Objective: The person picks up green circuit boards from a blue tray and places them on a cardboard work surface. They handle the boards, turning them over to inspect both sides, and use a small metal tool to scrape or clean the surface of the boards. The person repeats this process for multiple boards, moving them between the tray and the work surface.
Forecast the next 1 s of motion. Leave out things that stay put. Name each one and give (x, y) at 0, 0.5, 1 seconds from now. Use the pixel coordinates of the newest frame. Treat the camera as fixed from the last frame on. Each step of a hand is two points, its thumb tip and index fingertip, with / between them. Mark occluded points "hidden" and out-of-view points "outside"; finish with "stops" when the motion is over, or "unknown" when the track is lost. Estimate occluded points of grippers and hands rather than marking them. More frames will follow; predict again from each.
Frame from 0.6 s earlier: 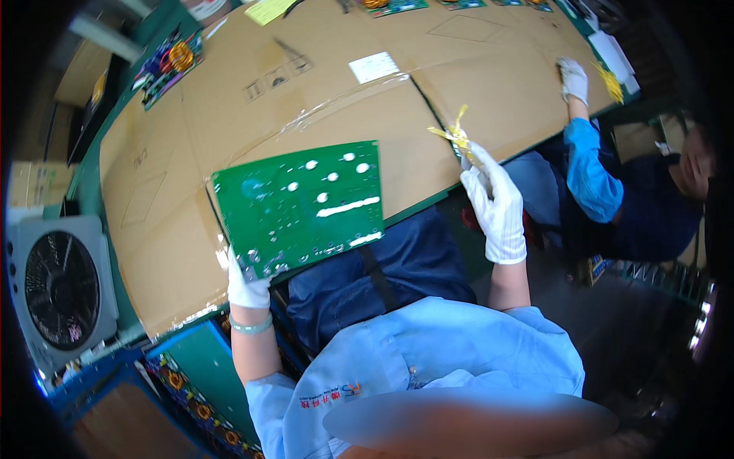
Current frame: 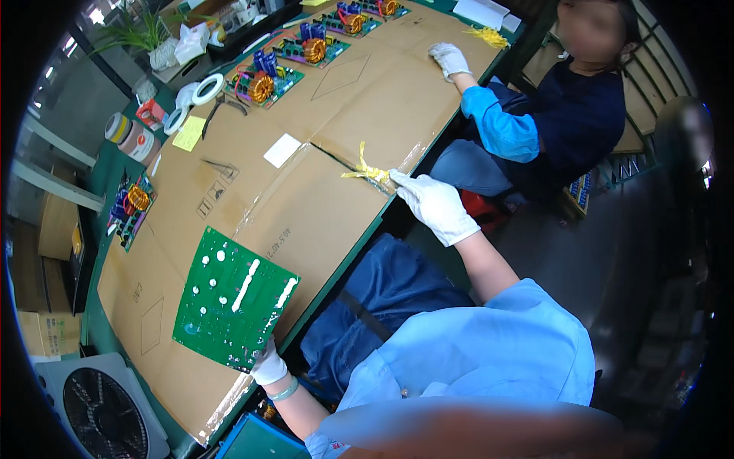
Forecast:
green circuit board: (234, 301) (225, 291) (217, 297)
small metal scraping tool: (403, 185) (346, 211) (303, 205)
left hand: (258, 316)/(238, 309) (248, 315)/(235, 310) (223, 328)/(226, 324)
right hand: (404, 194)/(400, 177) (328, 218)/(320, 202) (296, 221)/(289, 214)

